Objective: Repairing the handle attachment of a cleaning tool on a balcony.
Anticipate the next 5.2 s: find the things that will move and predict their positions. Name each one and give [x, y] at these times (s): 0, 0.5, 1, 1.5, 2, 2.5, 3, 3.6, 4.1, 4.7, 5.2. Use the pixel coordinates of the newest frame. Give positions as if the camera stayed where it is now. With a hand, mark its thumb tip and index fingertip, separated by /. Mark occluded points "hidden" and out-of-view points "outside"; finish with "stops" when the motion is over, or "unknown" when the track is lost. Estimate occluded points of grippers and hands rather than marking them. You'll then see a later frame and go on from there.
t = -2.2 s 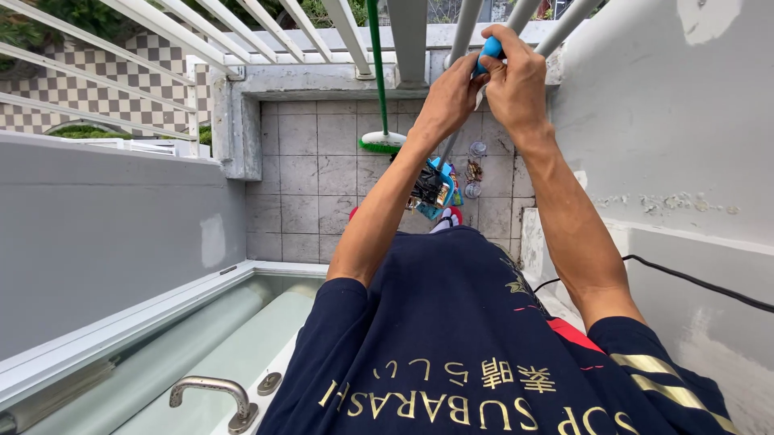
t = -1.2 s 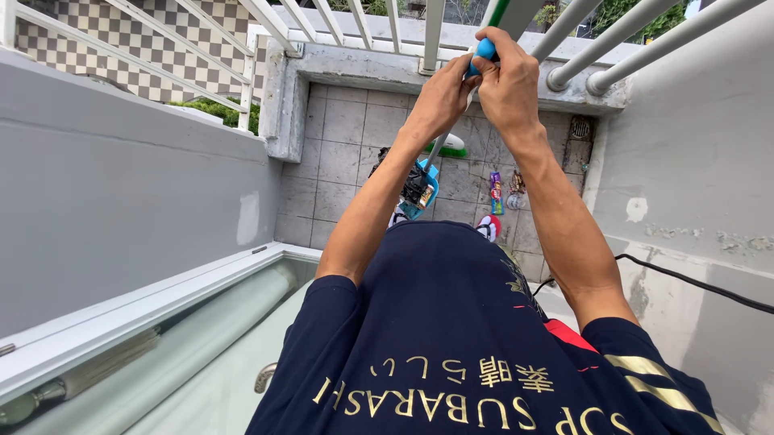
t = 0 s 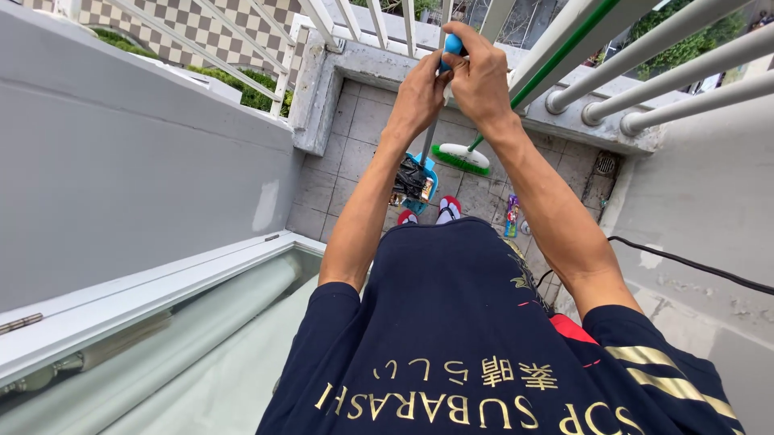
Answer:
blue long-handled dustpan with black bag: [418, 176] [417, 180] [360, 165] [288, 147] [264, 137] [281, 134] [280, 132] [215, 114] [177, 105] [171, 104] [169, 102]
left hand: [450, 72]/[448, 49] [430, 71]/[427, 55] [371, 61]/[366, 42] [296, 51]/[289, 32] [264, 52]/[259, 46] [264, 65]/[257, 54] [257, 64]/[248, 57] [195, 51]/[188, 46] [171, 53]/[166, 53] [165, 51]/[160, 48] [165, 52]/[159, 49]
right hand: [445, 50]/[445, 27] [425, 49]/[425, 27] [353, 41]/[349, 14] [270, 33]/[273, 15] [222, 32]/[219, 16] [235, 49]/[222, 28] [230, 52]/[213, 28] [158, 43]/[150, 18] [125, 42]/[118, 23] [125, 42]/[123, 28] [126, 42]/[124, 27]

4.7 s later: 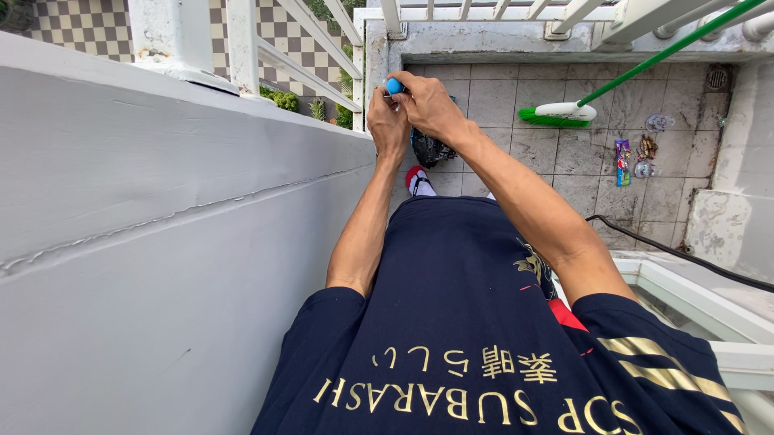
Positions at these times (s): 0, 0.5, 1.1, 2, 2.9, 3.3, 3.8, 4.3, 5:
blue long-handled dustpan with black bag: [428, 145] [421, 144] [419, 144] [418, 151] [424, 123] stops
left hand: [405, 91]/[393, 91] [400, 93]/[388, 92] [398, 90]/[389, 92] [415, 100]/[382, 81] [619, 108]/[621, 92] [738, 116]/[743, 94] outside outside outside
right hand: [394, 94]/[390, 80] [389, 94]/[386, 79] [389, 95]/[389, 76] [394, 104]/[401, 66] [641, 93]/[663, 63] [768, 105]/outside outside outside outside

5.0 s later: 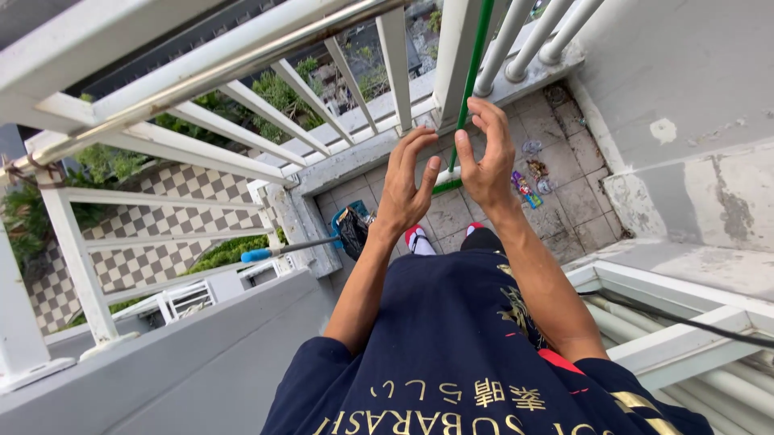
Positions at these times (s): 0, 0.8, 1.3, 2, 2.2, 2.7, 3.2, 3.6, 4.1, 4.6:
green and white broom: [468, 91] [468, 91] [468, 91] [452, 37] [450, 29] [447, 65] [482, 101] [569, 140] [677, 183] outside
left hand: [439, 161]/[434, 137] [468, 109]/[460, 90] [489, 95]/[476, 76] [465, 32]/[445, 13] [459, 21]/[441, 0] [471, 24]/[467, 29] [526, 73]/[512, 98] [662, 97]/[633, 127] outside outside
right hand: [461, 131]/[471, 103] [483, 70]/[488, 46] [488, 64]/[492, 38] [453, 45]/[457, 6] [449, 35]/[450, 5] [441, 84]/[436, 78] [462, 133]/[464, 121] [528, 165]/[535, 148] [623, 178]/[630, 169] [706, 164]/[729, 158]

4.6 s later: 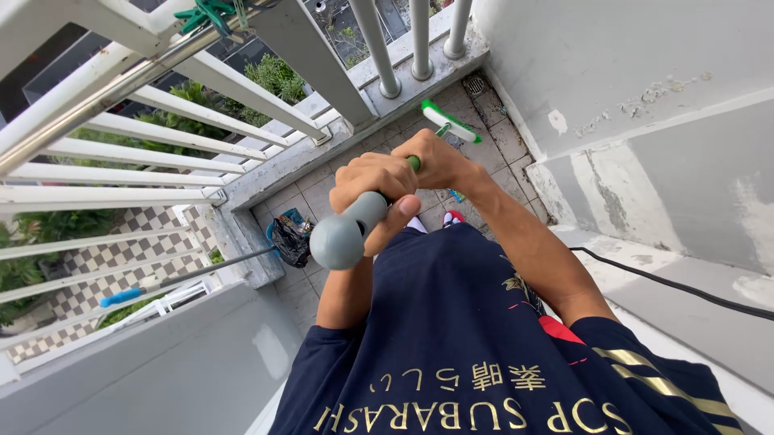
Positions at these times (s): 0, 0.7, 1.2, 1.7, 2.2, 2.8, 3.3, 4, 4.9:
green and white broom: [405, 169] [486, 139] [553, 138] [540, 153] [482, 168] [361, 192] [323, 206] [276, 225] [259, 252]
left hand: [416, 197]/[396, 206] [495, 138]/[483, 137] [586, 112]/[548, 138] [572, 127]/[536, 153] [503, 146]/[470, 173] [378, 182]/[355, 208] [330, 194]/[314, 221] [279, 216]/[265, 243] [253, 245]/[247, 270]
right hand: [391, 177]/[413, 168] [460, 147]/[480, 152] [512, 146]/[520, 147] [508, 162]/[512, 161] [463, 171]/[468, 170] [382, 188]/[384, 184] [342, 200]/[348, 194] [302, 216]/[311, 210] [271, 238]/[286, 239]

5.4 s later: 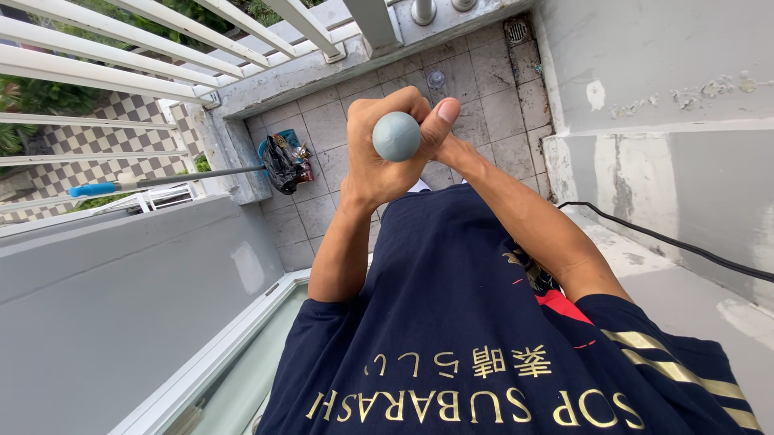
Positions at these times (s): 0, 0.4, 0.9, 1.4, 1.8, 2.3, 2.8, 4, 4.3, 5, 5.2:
green and white broom: [397, 137] [441, 121] [506, 118] [493, 122] [450, 119] [413, 124] [380, 141] [490, 141] [508, 135] [502, 145] [481, 148]
left hand: [449, 109]/[422, 143] [521, 87]/[480, 123] [543, 82]/[517, 114] [513, 83]/[495, 118] [447, 84]/[435, 118] [400, 106]/[393, 129] [396, 117]/[382, 146] [572, 134]/[533, 162] [584, 125]/[549, 151] [529, 127]/[506, 154] [496, 131]/[478, 155]
right hand: [377, 130]/[388, 140] [432, 129]/[443, 127] [483, 125]/[487, 128] [477, 131]/[467, 134] [443, 126]/[438, 130] [403, 117]/[411, 117] [390, 130]/[397, 130] [460, 143]/[470, 145] [497, 139]/[501, 131] [486, 142]/[492, 148] [470, 142]/[472, 147]

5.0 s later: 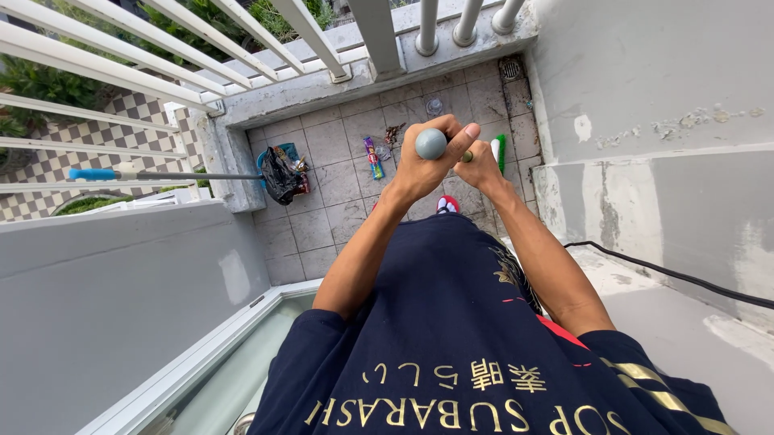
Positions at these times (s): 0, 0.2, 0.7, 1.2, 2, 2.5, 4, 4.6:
green and white broom: [462, 155] [443, 156] [385, 152] [341, 148] [291, 157] [291, 162] [426, 170] [397, 167]
left hand: [475, 131]/[457, 155] [445, 132]/[432, 154] [402, 137]/[398, 159] [351, 132]/[346, 155] [284, 139]/[283, 166] [282, 149]/[283, 172] [468, 156]/[449, 182] [429, 150]/[409, 177]
right hand: [453, 156]/[459, 162] [439, 155]/[441, 160] [390, 153]/[395, 147] [352, 149]/[359, 146] [292, 154]/[304, 164] [290, 163]/[281, 161] [425, 171]/[433, 172] [403, 170]/[413, 167]

